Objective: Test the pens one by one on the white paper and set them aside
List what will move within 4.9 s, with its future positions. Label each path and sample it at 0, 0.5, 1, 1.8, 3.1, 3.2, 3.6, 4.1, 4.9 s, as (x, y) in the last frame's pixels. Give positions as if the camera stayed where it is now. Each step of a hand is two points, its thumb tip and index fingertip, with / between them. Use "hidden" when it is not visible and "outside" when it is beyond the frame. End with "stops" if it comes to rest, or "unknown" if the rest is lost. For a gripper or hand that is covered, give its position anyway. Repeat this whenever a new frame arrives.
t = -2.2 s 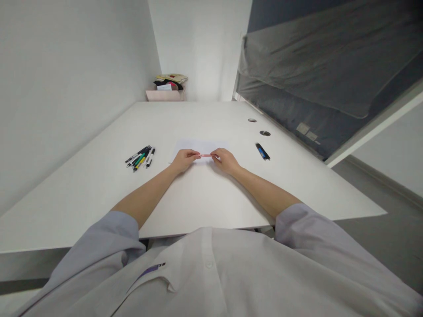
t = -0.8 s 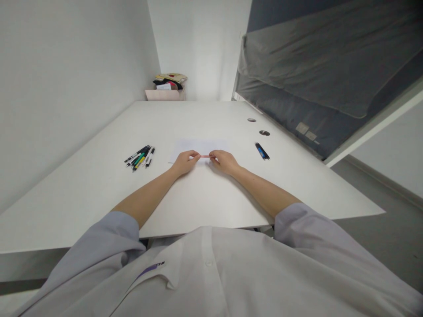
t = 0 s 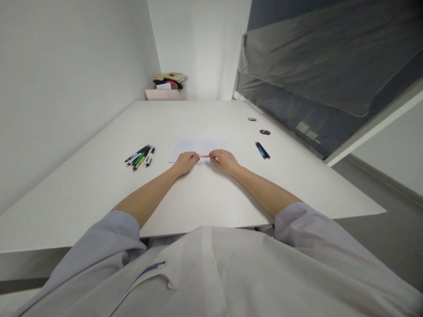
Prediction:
pink pen: (208, 156) (208, 156) (208, 156) (208, 157) (212, 149) (212, 149) (214, 148) (236, 149) (232, 147)
right hand: (212, 158)/(208, 158) (212, 159)/(209, 158) (212, 158)/(208, 158) (212, 159)/(209, 158) (225, 140)/(220, 143) (225, 141)/(221, 143) (227, 136)/(218, 144) (222, 146)/(221, 150) (222, 152)/(224, 154)

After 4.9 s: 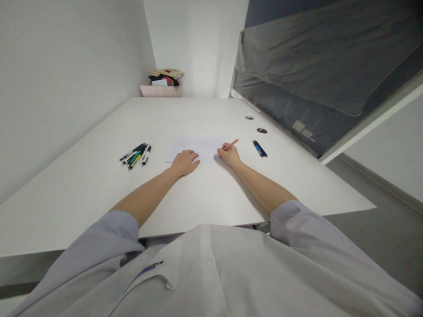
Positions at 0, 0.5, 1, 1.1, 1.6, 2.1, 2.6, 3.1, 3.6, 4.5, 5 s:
pink pen: (229, 146) (229, 147) (227, 148) (222, 151) (211, 149) (212, 149) (209, 153) (208, 162) (239, 147) (256, 149) (256, 148)
left hand: (198, 161)/(198, 157) (198, 161)/(198, 157) (199, 160)/(199, 153) (200, 158)/(202, 152) (198, 155)/(198, 156) (199, 155)/(199, 156) (197, 156)/(198, 157) (197, 157)/(199, 157) (193, 158)/(196, 149) (193, 160)/(195, 156) (193, 160)/(194, 157)
right hand: (219, 151)/(221, 153) (219, 152)/(221, 154) (213, 148)/(217, 151) (209, 150)/(211, 154) (229, 131)/(212, 146) (227, 133)/(217, 146) (215, 151)/(216, 153) (210, 165)/(206, 164) (238, 150)/(236, 148) (252, 144)/(254, 149) (252, 143)/(253, 148)

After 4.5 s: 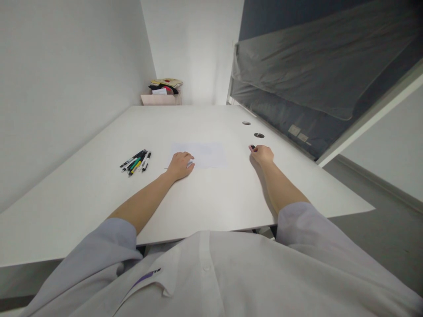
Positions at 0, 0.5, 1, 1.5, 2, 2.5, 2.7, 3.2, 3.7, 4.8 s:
white pen with black grip: (146, 162) (146, 162) (146, 162) (146, 162) (146, 162) (147, 160) (147, 159) (151, 159) (180, 149) (200, 153)
left hand: (193, 164)/(194, 160) (192, 164)/(193, 161) (190, 162)/(190, 158) (189, 163)/(187, 158) (187, 165)/(187, 160) (162, 156)/(159, 155) (148, 156)/(146, 156) (154, 157)/(151, 159) (182, 147)/(180, 148) (189, 155)/(185, 153)
right hand: (250, 148)/(252, 153) (250, 147)/(252, 152) (251, 147)/(250, 150) (220, 159)/(219, 159) (220, 161)/(218, 159) (221, 157)/(219, 156) (221, 156)/(219, 157) (221, 156)/(220, 157) (212, 156)/(209, 154) (212, 153)/(214, 152)

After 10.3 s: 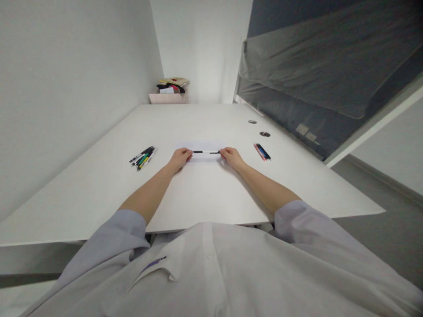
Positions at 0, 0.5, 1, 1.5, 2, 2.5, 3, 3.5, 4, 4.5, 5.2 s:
left hand: (194, 151)/(191, 155) (194, 151)/(191, 155) (193, 151)/(191, 155) (194, 150)/(191, 156) (195, 150)/(191, 156) (194, 150)/(191, 155) (193, 153)/(192, 153) (198, 156)/(200, 155) (199, 153)/(197, 160) (201, 152)/(195, 160) (198, 156)/(200, 155)
right hand: (218, 149)/(221, 156) (218, 149)/(221, 156) (218, 148)/(221, 156) (218, 148)/(221, 157) (218, 148)/(221, 157) (218, 148)/(221, 155) (218, 151)/(220, 150) (217, 157)/(212, 153) (211, 158)/(209, 158) stops

